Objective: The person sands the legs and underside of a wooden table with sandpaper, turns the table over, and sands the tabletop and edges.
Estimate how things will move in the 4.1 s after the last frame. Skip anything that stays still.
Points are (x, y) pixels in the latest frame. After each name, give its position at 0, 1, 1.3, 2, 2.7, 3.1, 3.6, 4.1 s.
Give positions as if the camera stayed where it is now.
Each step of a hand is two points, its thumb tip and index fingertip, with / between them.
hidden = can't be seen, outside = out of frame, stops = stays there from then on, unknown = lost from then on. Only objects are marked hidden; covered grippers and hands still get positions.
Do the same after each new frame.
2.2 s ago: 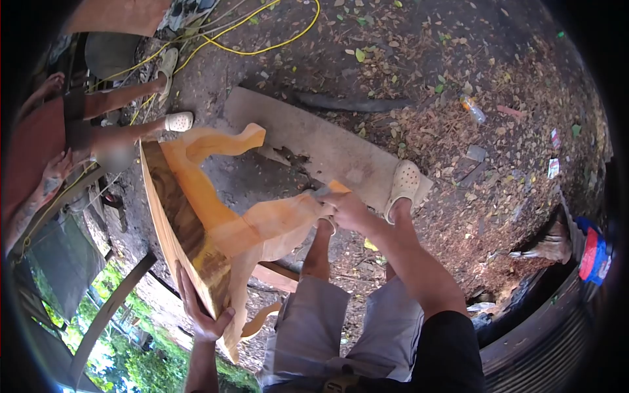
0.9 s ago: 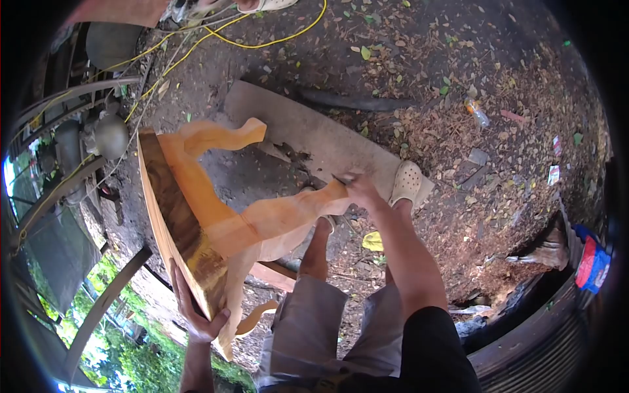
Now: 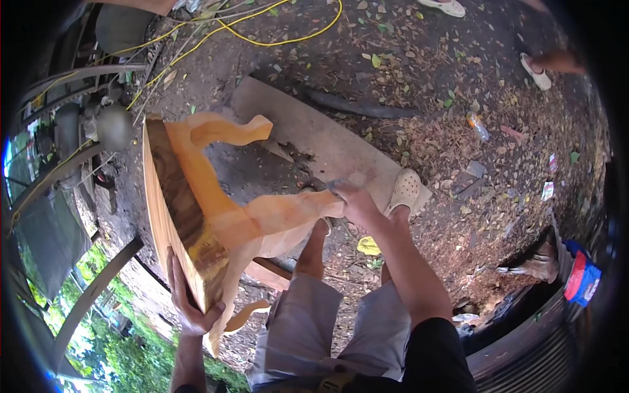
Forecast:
wooden slab table with curved legs: (201, 239) (203, 241) (204, 241) (206, 241) (203, 239) (205, 231) (203, 211) (191, 216)
gray sandpaper piece: (337, 186) (327, 192) (328, 196) (320, 196) (333, 196) (343, 196) (324, 226) (367, 252)
left hand: (218, 304)/(174, 255) (222, 305)/(178, 256) (223, 306)/(179, 256) (229, 305)/(183, 259) (226, 306)/(180, 258) (227, 312)/(177, 264) (234, 310)/(177, 265) (233, 311)/(176, 271)
right hand: (340, 208)/(333, 196) (340, 214)/(328, 200) (340, 217)/(328, 204) (329, 210)/(318, 201) (343, 217)/(332, 205) (340, 222)/(343, 200) (327, 230)/(323, 215) (398, 244)/(397, 240)

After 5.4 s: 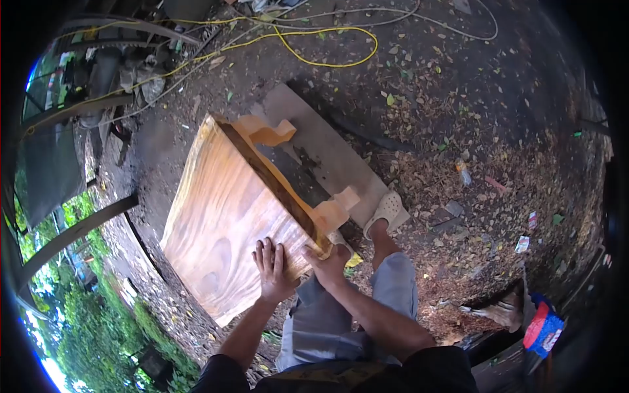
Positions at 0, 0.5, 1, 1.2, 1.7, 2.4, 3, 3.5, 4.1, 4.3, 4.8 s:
wooden slab table with curved legs: (236, 214) (252, 222) (251, 226) stops
gray sandpaper piece: (335, 242) (338, 277) (356, 275) (372, 272) (353, 318) (336, 315) (334, 266) (328, 276) (347, 253) (303, 286) (310, 283)
left hand: (298, 277)/(280, 245) (320, 269)/(311, 246) (325, 270)/(309, 246) (324, 270)/(309, 245) (352, 324)/(349, 314) (328, 312)/(326, 301) (307, 249)/(299, 231) unknown
right hand: (301, 251)/(316, 244) (335, 243)/(341, 233) (344, 243)/(355, 237) (384, 247)/(380, 246) (371, 303)/(370, 300) (345, 316)/(342, 304) (326, 269)/(340, 259) (326, 274)/(342, 263) (342, 257)/(357, 246) (300, 284)/(313, 274) (306, 286)/(319, 276)

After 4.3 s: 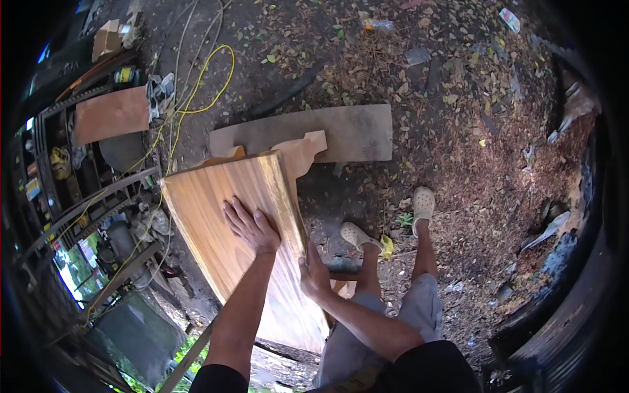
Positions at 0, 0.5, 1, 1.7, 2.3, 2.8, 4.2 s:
gray sandpaper piece: (308, 255) (302, 244) (289, 212) (293, 211) (313, 283) (316, 291) (323, 314)
right hand: (300, 255)/(309, 234) (298, 251)/(308, 229) (285, 220)/(294, 194) (287, 219)/(294, 197) (306, 285)/(315, 267) (309, 294)/(318, 275) (316, 316)/(324, 301)

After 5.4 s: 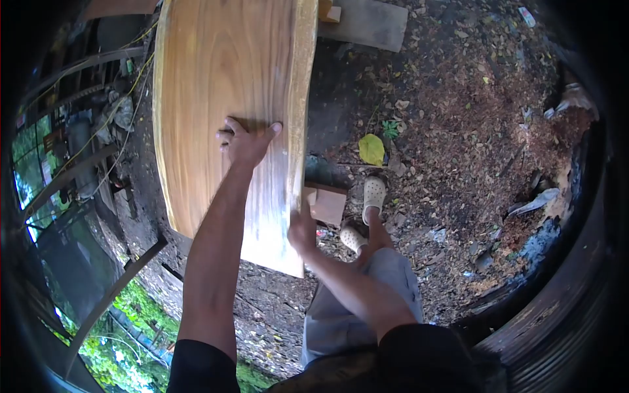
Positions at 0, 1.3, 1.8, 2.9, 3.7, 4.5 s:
gray sandpaper piece: (301, 209) (303, 257) (305, 279) (305, 262) (303, 238) (300, 249)
right hand: (293, 209)/(304, 191) (296, 260)/(307, 243) (299, 278)/(308, 266) (292, 277)/(300, 265) (289, 251)/(297, 238) (288, 260)/(297, 245)

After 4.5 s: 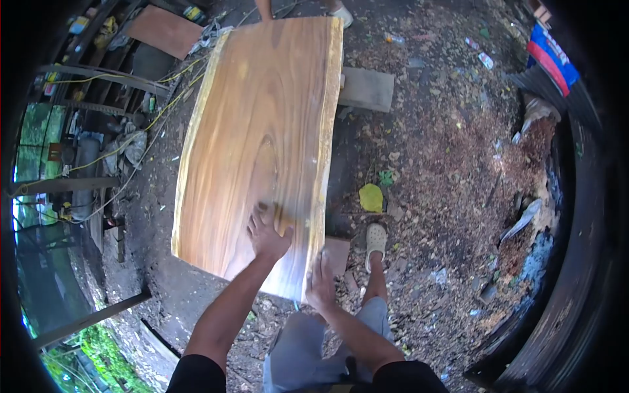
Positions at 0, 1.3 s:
gray sandpaper piece: (322, 258) (337, 76)
left hand: (294, 228)/(266, 203) (286, 167)/(264, 155)
right hand: (310, 271)/(319, 255) (323, 90)/(335, 75)

